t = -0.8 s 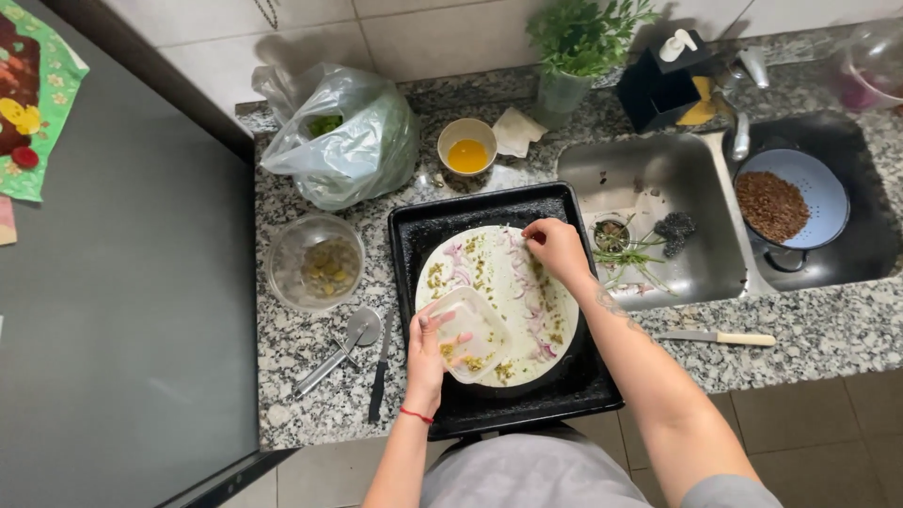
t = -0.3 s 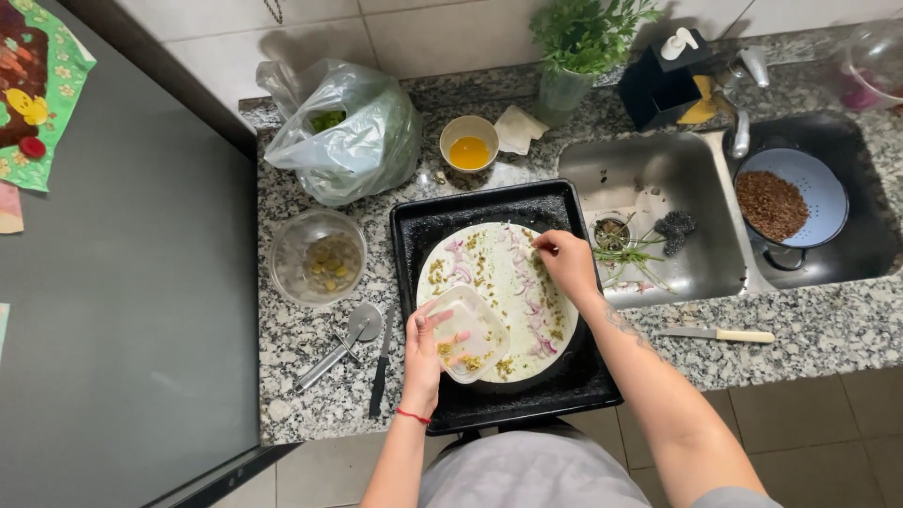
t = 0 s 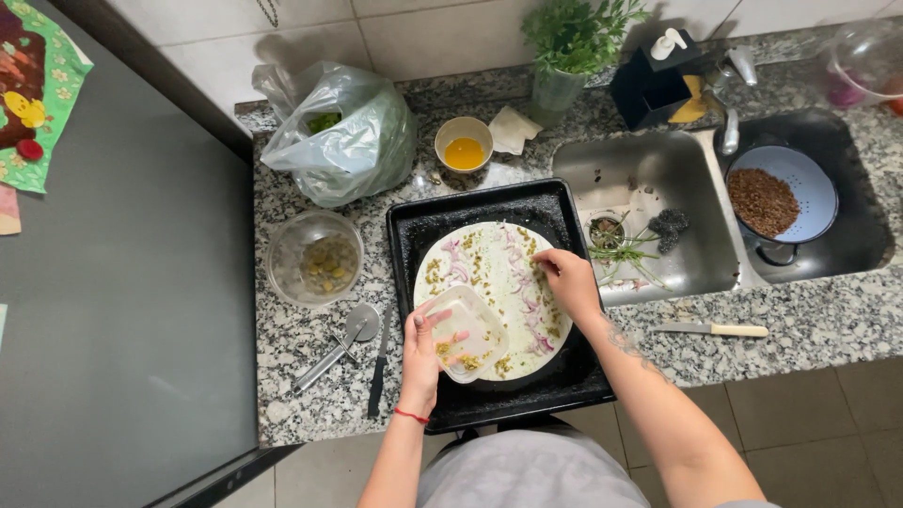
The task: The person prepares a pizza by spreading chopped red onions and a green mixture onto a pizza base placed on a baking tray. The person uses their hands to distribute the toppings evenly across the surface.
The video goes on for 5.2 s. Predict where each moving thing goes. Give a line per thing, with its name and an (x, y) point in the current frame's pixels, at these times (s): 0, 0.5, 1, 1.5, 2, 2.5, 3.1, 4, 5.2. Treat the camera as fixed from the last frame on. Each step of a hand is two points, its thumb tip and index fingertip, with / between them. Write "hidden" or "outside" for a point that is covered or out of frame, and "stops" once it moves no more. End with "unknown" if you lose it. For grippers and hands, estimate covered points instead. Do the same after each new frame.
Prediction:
small clear square plastic container: (463, 334) (463, 337) (495, 318) (479, 332) (469, 337) (468, 339) (453, 355) (589, 330) outside
left hand: (414, 313)/(431, 301) (415, 315)/(433, 303) (455, 308)/(466, 295) (437, 309)/(447, 297) (423, 315)/(437, 303) (420, 315)/(437, 303) (400, 332)/(418, 318) (551, 312)/(549, 296) outside
right hand: (545, 265)/(534, 259) (547, 291)/(542, 285) (493, 365)/(486, 343) (543, 297)/(544, 283) (553, 294)/(546, 287) (562, 337)/(548, 325) (556, 329)/(552, 318) (693, 263)/(680, 242) outside

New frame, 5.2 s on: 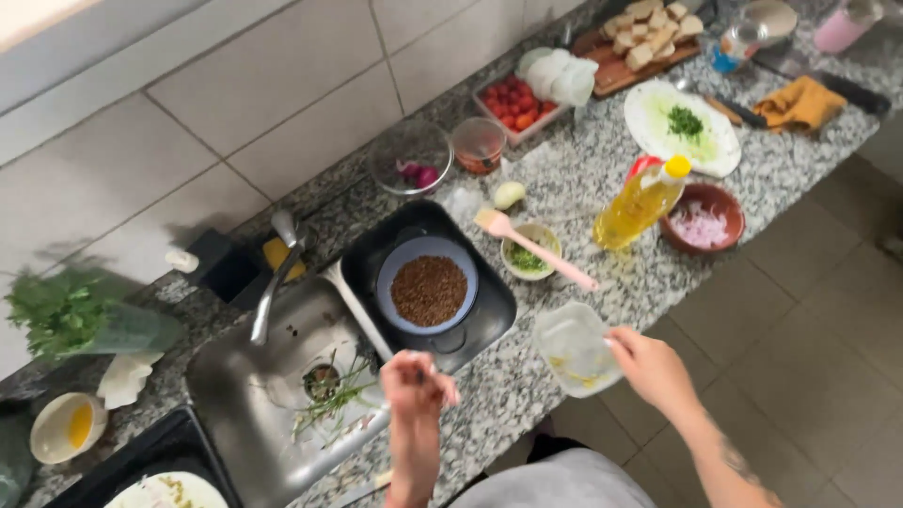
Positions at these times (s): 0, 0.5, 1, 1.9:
small clear square plastic container: (578, 349) (553, 167) (567, 150) hidden
right hand: (611, 342)/(600, 339) (572, 192)/(578, 184) (567, 174)/(581, 171) (425, 363)/(385, 346)

